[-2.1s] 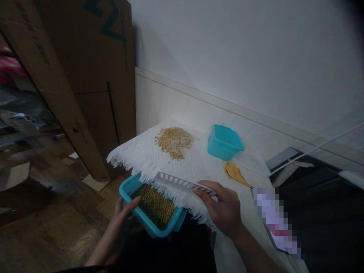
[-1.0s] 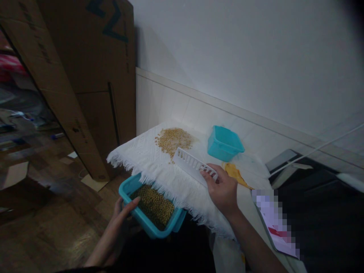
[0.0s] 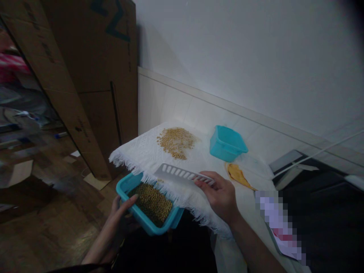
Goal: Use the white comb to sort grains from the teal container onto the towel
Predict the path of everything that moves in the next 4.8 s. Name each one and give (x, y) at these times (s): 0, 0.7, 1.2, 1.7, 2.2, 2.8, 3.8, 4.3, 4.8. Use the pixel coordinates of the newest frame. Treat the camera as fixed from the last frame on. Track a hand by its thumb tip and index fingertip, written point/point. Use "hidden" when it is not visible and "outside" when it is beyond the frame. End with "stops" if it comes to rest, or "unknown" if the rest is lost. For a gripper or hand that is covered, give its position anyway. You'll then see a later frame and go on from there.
white slotted plastic comb: (184, 178) (195, 161) (191, 160) (188, 159) (181, 165) (173, 178) (204, 164) (206, 169) (203, 169)
right hand: (196, 177)/(195, 176) (203, 165)/(202, 162) (198, 163)/(197, 160) (195, 164)/(195, 160) (190, 169)/(186, 168) (184, 179)/(179, 181) (212, 169)/(212, 168) (214, 176)/(213, 174) (211, 175)/(210, 173)

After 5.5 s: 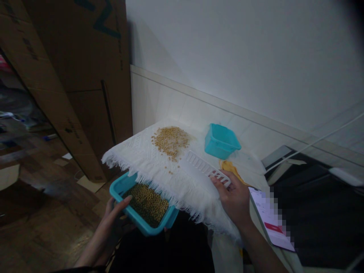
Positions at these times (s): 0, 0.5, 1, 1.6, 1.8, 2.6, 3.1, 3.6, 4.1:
white slotted plastic comb: (204, 169) (197, 170) (186, 173) (194, 166) (192, 163) (183, 166) (187, 173) (198, 165) (189, 159)
right hand: (212, 176)/(212, 176) (203, 177)/(202, 176) (196, 178)/(195, 176) (202, 171)/(202, 169) (199, 168)/(199, 166) (191, 171)/(190, 169) (197, 177)/(197, 175) (204, 168)/(205, 167) (196, 161)/(197, 159)

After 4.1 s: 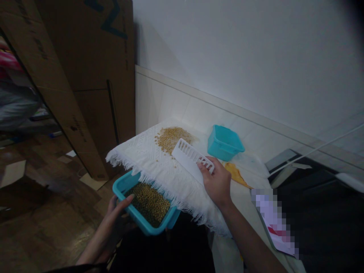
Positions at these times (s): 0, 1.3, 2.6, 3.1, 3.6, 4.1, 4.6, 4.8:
white slotted plastic comb: (192, 159) (185, 163) (173, 160) (183, 154) (186, 153) (183, 154) (176, 152) (176, 152)
left hand: (140, 198)/(126, 189) (135, 193)/(124, 190) (136, 195)/(122, 189) (136, 196)/(121, 189) (136, 194)/(123, 189) (137, 194)/(124, 189) (137, 195)/(123, 190) (134, 193)/(122, 189)
right hand: (200, 162)/(200, 160) (192, 169)/(192, 166) (180, 165)/(178, 163) (190, 159)/(191, 157) (194, 156)/(194, 154) (190, 157)/(191, 154) (185, 157)/(184, 154) (182, 157)/(181, 153)

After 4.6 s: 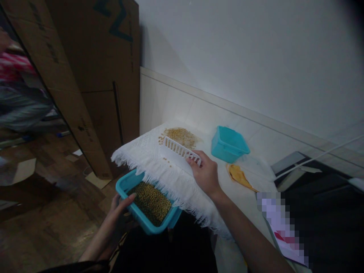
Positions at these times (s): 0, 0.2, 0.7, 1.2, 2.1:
white slotted plastic comb: (180, 152) (180, 153) (171, 161) (183, 148) (184, 156)
teal container with grains: (148, 202) (147, 201) (142, 198) stops
left hand: (141, 195)/(128, 189) (138, 193)/(127, 188) (132, 191)/(122, 188) (136, 193)/(124, 188) (136, 193)/(123, 189)
right hand: (189, 158)/(188, 155) (186, 158)/(185, 154) (180, 164)/(177, 162) (189, 154)/(188, 150) (191, 159)/(190, 156)

